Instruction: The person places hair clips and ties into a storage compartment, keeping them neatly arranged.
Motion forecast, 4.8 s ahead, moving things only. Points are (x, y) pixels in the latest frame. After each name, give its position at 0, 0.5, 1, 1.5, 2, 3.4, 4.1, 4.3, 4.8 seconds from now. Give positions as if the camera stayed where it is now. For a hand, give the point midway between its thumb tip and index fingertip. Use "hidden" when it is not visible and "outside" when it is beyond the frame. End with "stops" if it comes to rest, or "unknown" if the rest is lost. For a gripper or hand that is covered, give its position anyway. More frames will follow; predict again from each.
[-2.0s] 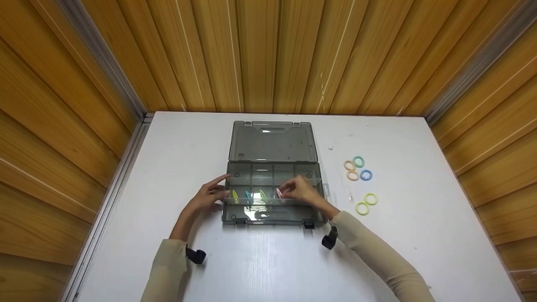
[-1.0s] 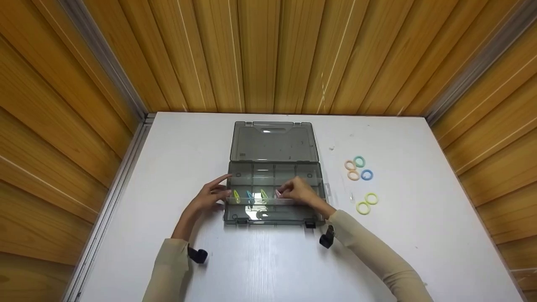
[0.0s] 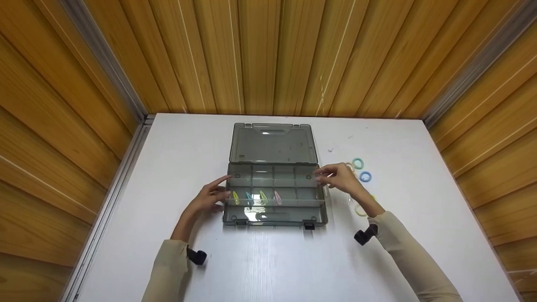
white hair clip: (350, 198) (351, 198) (351, 198) (350, 199) (351, 198) (327, 180) (301, 186) (297, 189) (290, 194)
right hand: (321, 179) (350, 187) (357, 198) (356, 199) (355, 198) (330, 179) (306, 187) (302, 191) (295, 197)

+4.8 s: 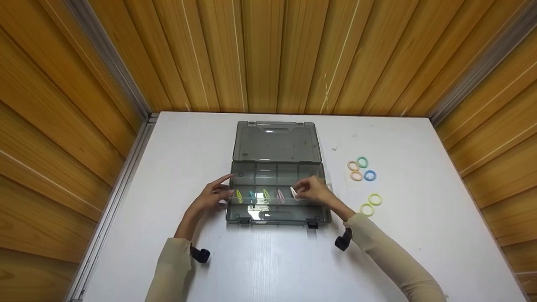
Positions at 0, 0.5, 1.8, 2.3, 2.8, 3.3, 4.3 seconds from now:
right hand: (298, 196) (299, 197) (303, 193) (328, 183) (361, 177) (382, 189) (382, 196)

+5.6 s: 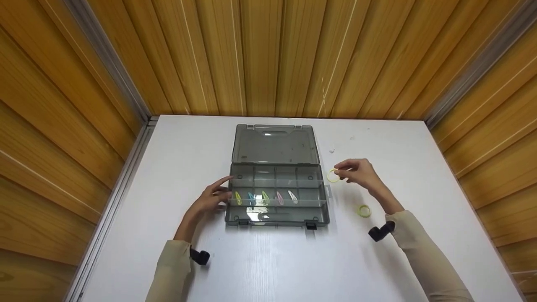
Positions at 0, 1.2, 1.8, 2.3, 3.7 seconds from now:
yellow hair tie: (334, 175) (278, 173) (260, 177) (252, 179) (238, 177)
right hand: (340, 173) (284, 172) (268, 178) (260, 180) (248, 177)

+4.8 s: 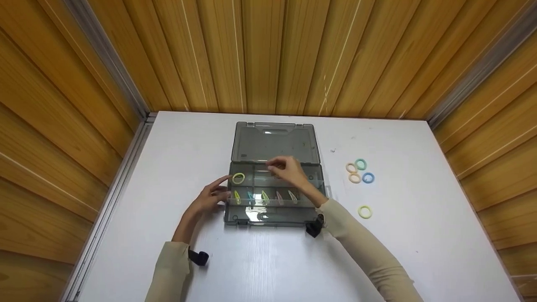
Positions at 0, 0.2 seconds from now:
right hand: (272, 169) (285, 167)

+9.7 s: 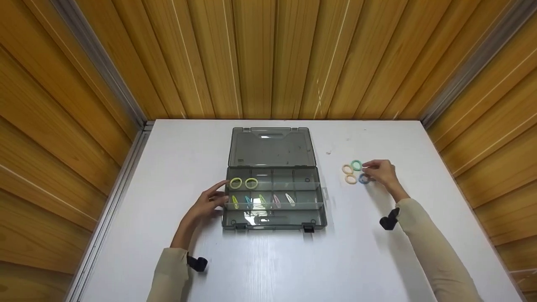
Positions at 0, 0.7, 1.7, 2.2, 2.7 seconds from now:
blue hair tie: (363, 179) (364, 179) (364, 176) (348, 172) (325, 168)
right hand: (367, 171) (372, 179) (372, 174) (355, 171) (332, 166)

